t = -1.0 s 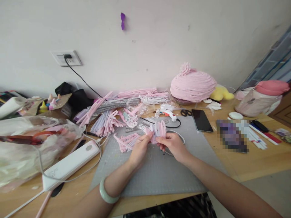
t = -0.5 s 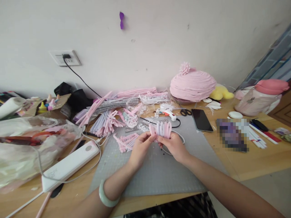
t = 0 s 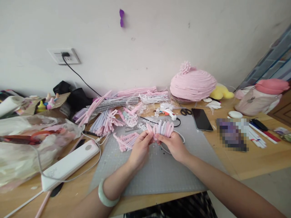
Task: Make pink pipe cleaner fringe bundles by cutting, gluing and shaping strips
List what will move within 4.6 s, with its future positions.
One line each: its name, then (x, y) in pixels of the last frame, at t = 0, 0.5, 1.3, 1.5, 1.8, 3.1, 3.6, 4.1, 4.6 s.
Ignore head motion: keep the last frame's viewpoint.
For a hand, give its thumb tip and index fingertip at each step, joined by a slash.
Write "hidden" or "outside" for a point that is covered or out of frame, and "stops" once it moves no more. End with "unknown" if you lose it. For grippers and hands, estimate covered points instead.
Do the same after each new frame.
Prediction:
pink and lavender pipe cleaner fringe bundle: (160, 130) (161, 131) (157, 133) (155, 133) (155, 134) (148, 130) (163, 86) (177, 78) (160, 112)
left hand: (154, 132)/(156, 137) (156, 135)/(158, 140) (157, 135)/(160, 142) (156, 134)/(159, 135) (158, 135)/(160, 135) (154, 130)/(156, 135) (168, 89)/(167, 90) (178, 78)/(175, 80) (165, 118)/(161, 121)
right hand: (156, 135)/(156, 140) (156, 138)/(156, 139) (153, 142)/(156, 143) (158, 134)/(157, 134) (158, 134)/(158, 138) (155, 135)/(155, 135) (179, 84)/(178, 88) (250, 117)/(239, 118) (248, 137)/(238, 133)

